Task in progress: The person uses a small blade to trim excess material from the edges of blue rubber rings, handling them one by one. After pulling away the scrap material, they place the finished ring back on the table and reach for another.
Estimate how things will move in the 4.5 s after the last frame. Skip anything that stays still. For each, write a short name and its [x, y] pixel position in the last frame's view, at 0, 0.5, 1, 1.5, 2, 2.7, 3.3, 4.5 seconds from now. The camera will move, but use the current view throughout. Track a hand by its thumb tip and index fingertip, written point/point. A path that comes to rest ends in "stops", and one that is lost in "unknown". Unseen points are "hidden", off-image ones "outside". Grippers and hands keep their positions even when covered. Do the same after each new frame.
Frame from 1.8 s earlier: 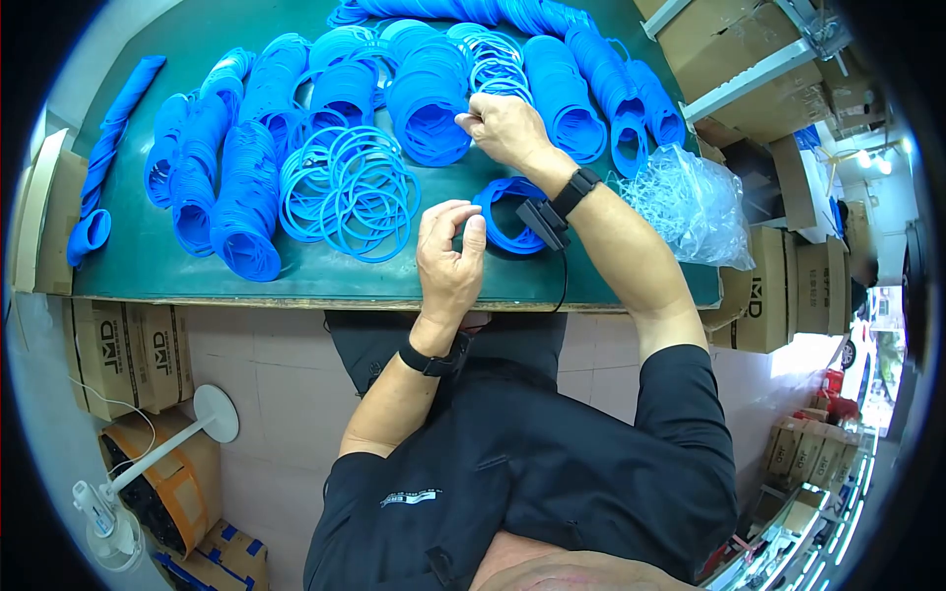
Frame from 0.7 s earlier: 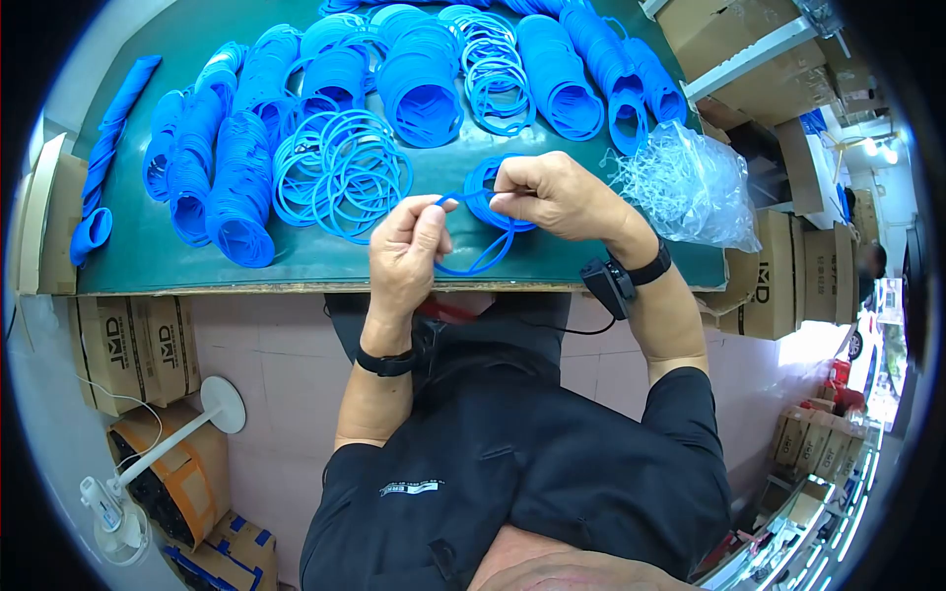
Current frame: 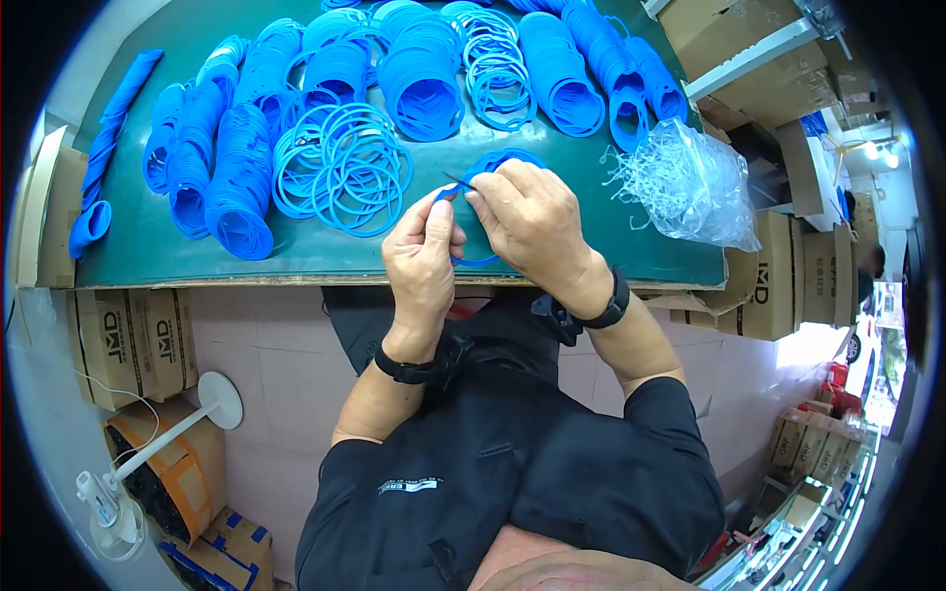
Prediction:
small flat metal blade: [460, 180] [461, 201] [466, 204] [477, 205] [479, 202] [480, 203] [485, 207] [480, 227]
blue rubber ring: [476, 226] [484, 235] [489, 235] [497, 236] stops
left hand: [442, 205]/[453, 189] [451, 210]/[464, 196] [457, 211]/[474, 197] [465, 212]/[480, 197] [467, 216]/[485, 200] [466, 214]/[484, 198] [464, 215]/[485, 201] [477, 229]/[490, 201]
right hand: [475, 198]/[483, 189] [487, 214]/[487, 212] [493, 217]/[491, 213] [495, 210]/[491, 200] [501, 215]/[503, 213] [502, 219]/[502, 214] stops

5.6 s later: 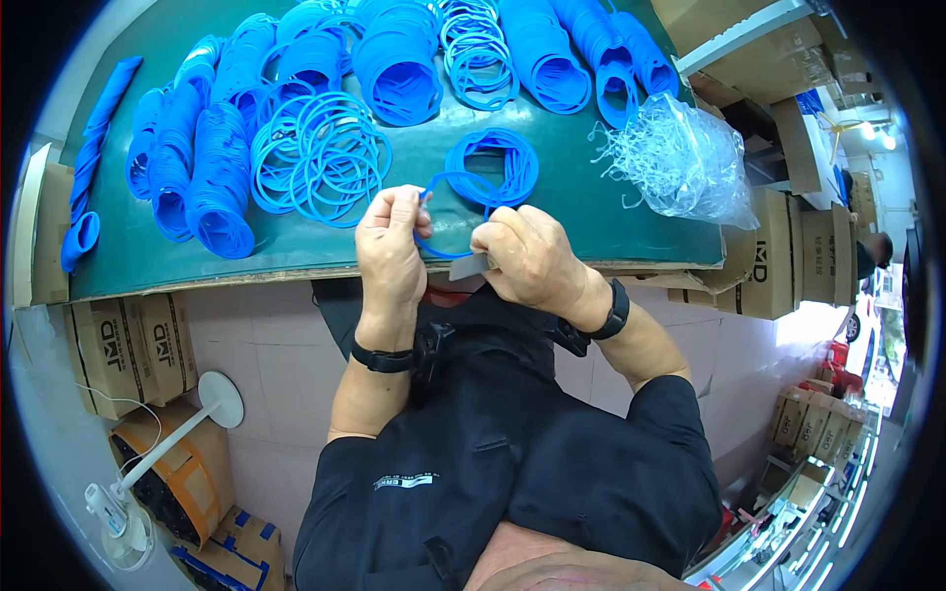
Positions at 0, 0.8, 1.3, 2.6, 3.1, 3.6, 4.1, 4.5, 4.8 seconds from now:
small flat metal blade: [470, 266] [459, 243] [471, 246] [681, 159] hidden hidden hidden hidden hidden
blue rubber ring: [452, 216] [465, 244] [464, 245] [402, 201] [498, 167] hidden hidden hidden hidden
small stack of blue rubber rings: [492, 168] [492, 168] [492, 168] [492, 168] [492, 168] [494, 170] [463, 222] [444, 242] [438, 261]
left hand: [403, 190]/[419, 192] [438, 203]/[455, 206] [452, 206]/[468, 218] [346, 183]/[366, 193] [470, 128]/[467, 145] [477, 165]/[448, 143] [410, 275]/[393, 251] [431, 285]/[425, 279] [436, 279]/[428, 276]
right hand: [486, 247]/[483, 244] [471, 227]/[465, 212] [488, 223]/[485, 219] [679, 164]/[684, 162] [571, 170]/[580, 157] [512, 154]/[525, 142] [474, 198]/[481, 181] [455, 217]/[460, 198] [442, 241]/[443, 222]

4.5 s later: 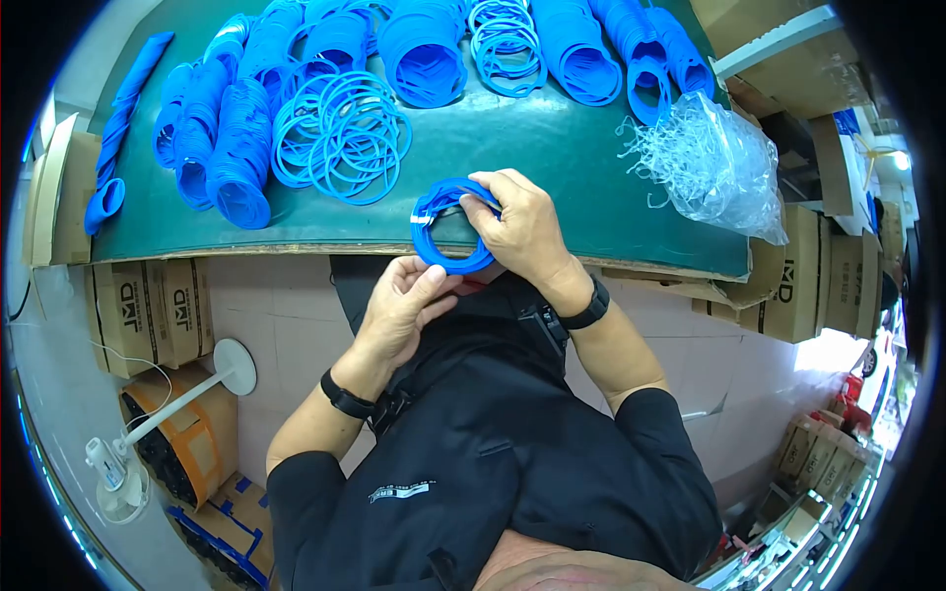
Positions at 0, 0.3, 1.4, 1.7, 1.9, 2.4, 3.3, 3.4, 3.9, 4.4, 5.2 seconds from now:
small flat metal blade: hidden hidden hidden hidden hidden hidden hidden hidden [508, 145] [492, 152] [464, 165]
small stack of blue rubber rings: [457, 226] [450, 244] [134, 214] [143, 214] [143, 212] [135, 213] stops
blue rubber ring: hidden hidden hidden hidden hidden hidden [357, 161] [358, 162] [464, 193] [492, 189] [485, 188]
left hand: [438, 268]/[435, 262] [444, 263]/[438, 259] [127, 221]/[134, 222] [133, 225]/[138, 235] [123, 226]/[131, 238] [327, 194]/[315, 156] [354, 199]/[350, 187] [354, 198]/[349, 184] [419, 184]/[431, 182] [463, 182]/[474, 177] [454, 179]/[467, 169]
right hand: [468, 202]/[475, 182] [452, 225]/[454, 205] [454, 208]/[457, 202] [455, 208]/[461, 203] [455, 210]/[455, 202] [457, 156]/[461, 148] [382, 150]/[397, 142] [381, 149]/[396, 142] [490, 167]/[493, 169] [492, 169]/[495, 153] [477, 173]/[483, 174]

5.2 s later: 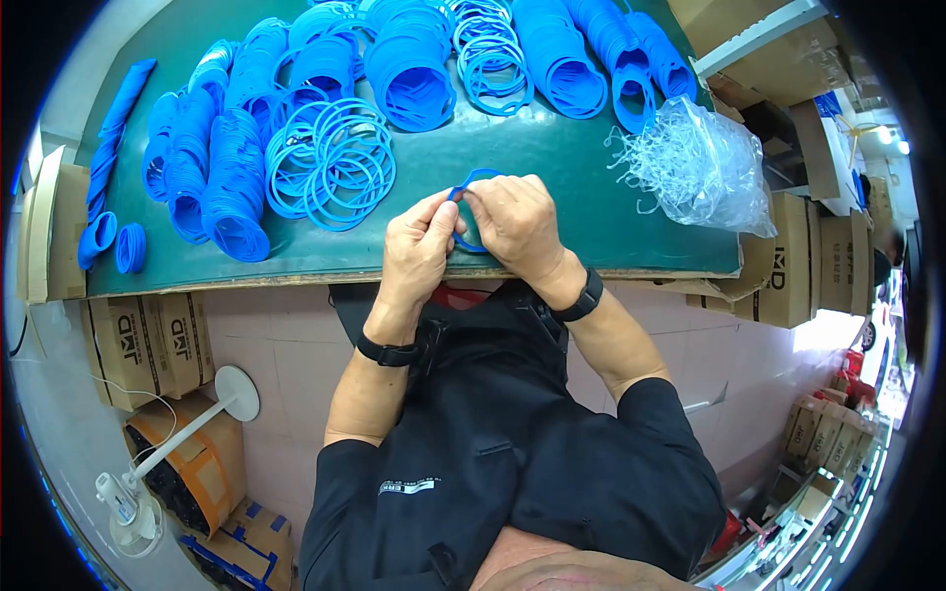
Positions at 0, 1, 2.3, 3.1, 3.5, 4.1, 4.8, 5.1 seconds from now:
small flat metal blade: [461, 191] [464, 191] [476, 234] [559, 304] [619, 291] [699, 176] [531, 235] [489, 246]
blue rubber ring: [482, 211] [481, 217] [485, 235] [427, 199] [422, 200] [450, 206] [453, 199] [453, 199]
thin pale rubber scrap strip: hidden hidden hidden [497, 250] [526, 245] hidden hidden hidden
left hand: [451, 205]/[463, 193] [449, 205]/[462, 196] [459, 213]/[473, 210] [380, 180]/[394, 185] [375, 182]/[388, 186] [417, 183]/[417, 189] [330, 195]/[306, 185] [340, 188]/[320, 183]
right hand: [474, 198]/[480, 199] [480, 195]/[482, 191] [488, 212]/[489, 210] [544, 290]/[550, 284] [594, 278]/[604, 275] [707, 177]/[709, 155] [524, 222]/[523, 200] [491, 232]/[486, 213]

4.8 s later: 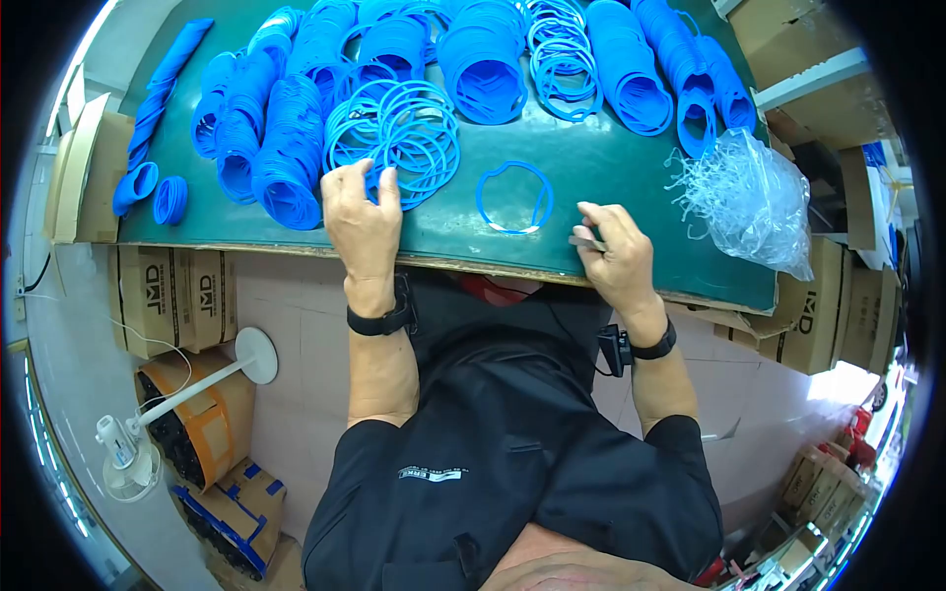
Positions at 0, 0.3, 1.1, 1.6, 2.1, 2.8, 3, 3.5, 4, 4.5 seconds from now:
small flat metal blade: [587, 244] [545, 249] [449, 155] [563, 175] [508, 186] [501, 184] [496, 189] [496, 196] [497, 195] [507, 186]
blue rubber ring: hidden [405, 168] [409, 170] [518, 219] stops
left hand: [391, 175]/[367, 161] [401, 168]/[382, 161] [391, 166]/[373, 156] [488, 200]/[493, 199] [493, 199]/[503, 188] stops
right hand: [581, 230]/[584, 208] [549, 235]/[547, 216] [442, 166]/[451, 170] [543, 190]/[555, 177] [520, 195]/[524, 188] [511, 201]/[514, 197] [511, 203]/[514, 199] [516, 207]/[515, 201] [516, 210]/[515, 203] [521, 202]/[526, 196]

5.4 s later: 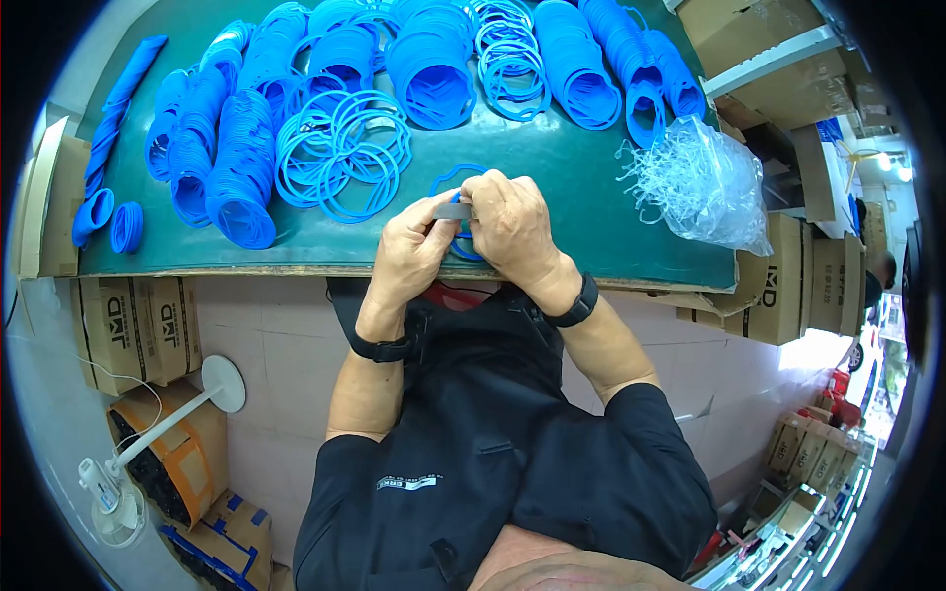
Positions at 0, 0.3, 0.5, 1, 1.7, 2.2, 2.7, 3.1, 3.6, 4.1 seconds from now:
small flat metal blade: [452, 211] [465, 218] [470, 220] [464, 225] [475, 227] [468, 226] [477, 234] [474, 232] [479, 236] [480, 246]
blue rubber ring: [476, 225] [477, 225] [479, 225] [479, 226] [480, 227] [483, 229] [483, 226] [483, 227] [479, 233] [478, 249]
left hand: [454, 218]/[462, 194] [452, 217]/[461, 196] [456, 217]/[464, 197] [460, 221]/[467, 197] [459, 224]/[467, 201] [463, 226]/[472, 200] [459, 220]/[463, 203] [463, 223]/[470, 200] [463, 220]/[466, 210] [462, 206]/[470, 218]
right hand: [470, 203]/[470, 196] [470, 209]/[471, 202] [472, 203]/[474, 198] [474, 203]/[479, 205] [477, 209]/[483, 203] [481, 214]/[486, 209] [482, 219]/[487, 214] [477, 211]/[485, 209] [492, 218]/[493, 214] [499, 227]/[495, 222]

